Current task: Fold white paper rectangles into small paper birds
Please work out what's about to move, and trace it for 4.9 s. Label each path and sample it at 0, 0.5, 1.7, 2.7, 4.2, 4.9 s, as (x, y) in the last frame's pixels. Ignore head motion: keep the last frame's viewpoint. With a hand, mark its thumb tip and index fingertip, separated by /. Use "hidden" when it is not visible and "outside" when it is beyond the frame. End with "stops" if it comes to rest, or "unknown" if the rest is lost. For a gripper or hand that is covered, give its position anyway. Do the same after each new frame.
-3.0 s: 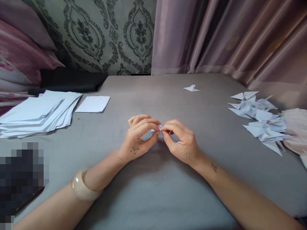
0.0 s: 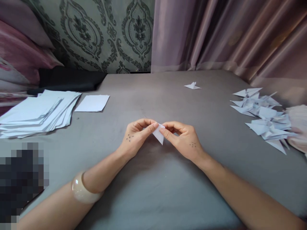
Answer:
white folded paper bird: (159, 134) (160, 126) (162, 137) (163, 126) stops
left hand: (157, 125)/(157, 127) (161, 128)/(154, 122) (164, 131)/(162, 129) stops
right hand: (160, 130)/(160, 129) (163, 125)/(163, 124) (162, 129)/(161, 131) (164, 129)/(171, 124) (165, 130)/(164, 129) (165, 131)/(163, 130)

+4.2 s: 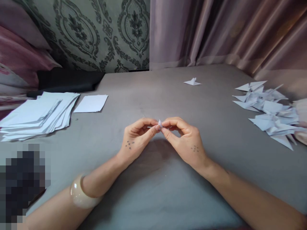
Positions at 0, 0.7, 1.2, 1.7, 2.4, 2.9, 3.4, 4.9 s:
white folded paper bird: (160, 125) (160, 126) (160, 126) (159, 125) (159, 133) (153, 134) (160, 126) (152, 137)
left hand: (161, 128)/(159, 126) (161, 129)/(159, 127) (160, 129)/(160, 128) (159, 127)/(159, 128) (161, 128)/(160, 127) (154, 122)/(150, 125) (160, 126)/(157, 131) (157, 126)/(154, 135)
right hand: (163, 129)/(162, 128) (163, 129)/(162, 129) (163, 129)/(161, 130) (161, 129)/(162, 127) (159, 129)/(160, 129) (153, 135)/(154, 138) (160, 126)/(162, 129) (154, 138)/(156, 142)

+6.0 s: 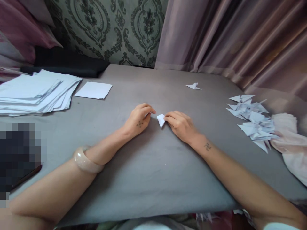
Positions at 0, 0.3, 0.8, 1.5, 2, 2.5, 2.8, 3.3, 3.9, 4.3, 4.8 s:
left hand: (149, 115)/(157, 115) (153, 122)/(162, 122) (154, 123)/(162, 122) (156, 122)/(160, 118) (160, 124)/(160, 121) (161, 123)/(160, 120) (160, 119)/(159, 120) (159, 119)/(159, 120) stops
right hand: (169, 120)/(163, 122) (171, 123)/(163, 122) (172, 123)/(162, 119) (173, 122)/(164, 118) (169, 126)/(164, 120) (169, 120)/(165, 122) (169, 121)/(166, 121) (167, 119)/(167, 121) (168, 118)/(167, 121) (167, 118)/(167, 121) (167, 119)/(169, 119)

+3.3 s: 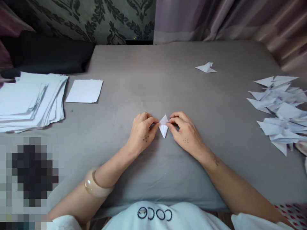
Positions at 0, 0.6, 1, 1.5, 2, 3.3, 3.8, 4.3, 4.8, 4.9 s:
white folded paper bird: (164, 127) (164, 125) (164, 125) (163, 125) (165, 125) (162, 126) (162, 124) (163, 125) (167, 120) (168, 121)
left hand: (159, 124)/(159, 123) (158, 123)/(158, 123) (158, 123)/(157, 123) (158, 123)/(157, 122) (158, 127)/(165, 126) (148, 132)/(160, 126) (161, 124)/(159, 120) (161, 123)/(155, 120) (166, 127)/(160, 118) (166, 127)/(161, 120)
right hand: (168, 124)/(168, 125) (169, 122)/(168, 124) (168, 122)/(168, 125) (169, 122)/(171, 122) (176, 117)/(174, 113) (168, 128)/(163, 132) (177, 126)/(168, 124) (174, 125)/(168, 120) (168, 126)/(167, 121) (167, 126)/(166, 121)

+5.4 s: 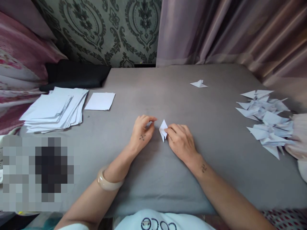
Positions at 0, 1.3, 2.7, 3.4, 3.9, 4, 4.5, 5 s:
white folded paper bird: (163, 130) (163, 131) (164, 131) (164, 129) (163, 131) (163, 131) (164, 130) (165, 121)
left hand: (153, 124)/(157, 122) (160, 129)/(161, 131) (160, 129)/(158, 128) (160, 136)/(164, 134) (155, 135)/(161, 136) (153, 132)/(159, 136) (160, 129)/(159, 129) (160, 127)/(159, 126)
right hand: (171, 132)/(164, 132) (169, 132)/(166, 132) (168, 129)/(169, 131) (170, 134)/(164, 131) (172, 138)/(165, 134) (172, 138)/(164, 134) (177, 132)/(170, 126) (174, 130)/(173, 122)

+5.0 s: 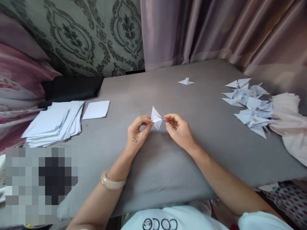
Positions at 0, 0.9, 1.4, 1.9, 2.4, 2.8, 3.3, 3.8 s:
white folded paper bird: (156, 118) (160, 124) stops
left hand: (153, 124)/(152, 123) (157, 128)/(155, 122) (157, 131)/(157, 123) (156, 127)/(156, 122) (160, 129)/(159, 127) (160, 128)/(158, 122) (160, 127)/(156, 126) (160, 127)/(159, 126)
right hand: (166, 125)/(164, 118) (163, 124)/(163, 125) (164, 125)/(164, 126) (163, 124)/(162, 124) (161, 128)/(161, 128) (161, 130)/(160, 128) (160, 128)/(160, 127) (160, 127)/(161, 122)

